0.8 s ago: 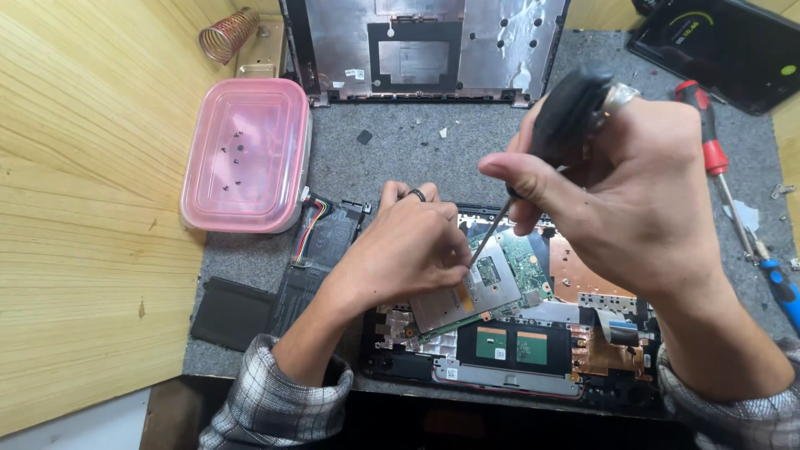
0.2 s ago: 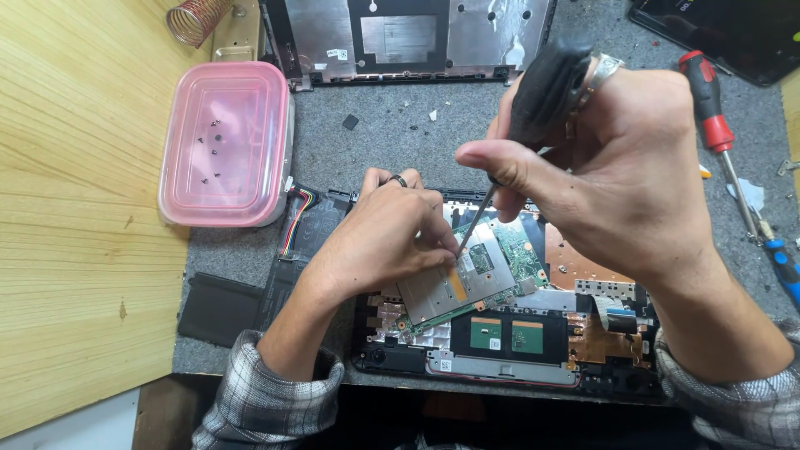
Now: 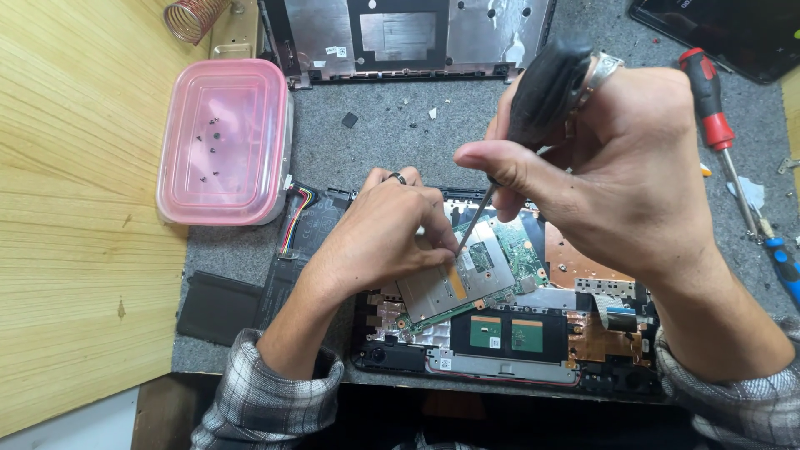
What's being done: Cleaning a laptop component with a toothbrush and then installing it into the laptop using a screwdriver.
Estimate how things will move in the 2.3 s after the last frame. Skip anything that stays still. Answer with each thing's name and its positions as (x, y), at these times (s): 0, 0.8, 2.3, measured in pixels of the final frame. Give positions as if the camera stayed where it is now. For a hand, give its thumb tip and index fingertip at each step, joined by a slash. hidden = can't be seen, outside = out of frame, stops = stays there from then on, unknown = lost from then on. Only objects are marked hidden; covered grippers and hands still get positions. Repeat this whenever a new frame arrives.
black-handled screwdriver: (530, 122) (547, 102) (546, 183)
left hand: (453, 264)/(451, 260) (451, 259)/(447, 261) (469, 248)/(506, 254)
right hand: (451, 150)/(503, 158) (470, 121)/(518, 131) (458, 206)/(517, 134)

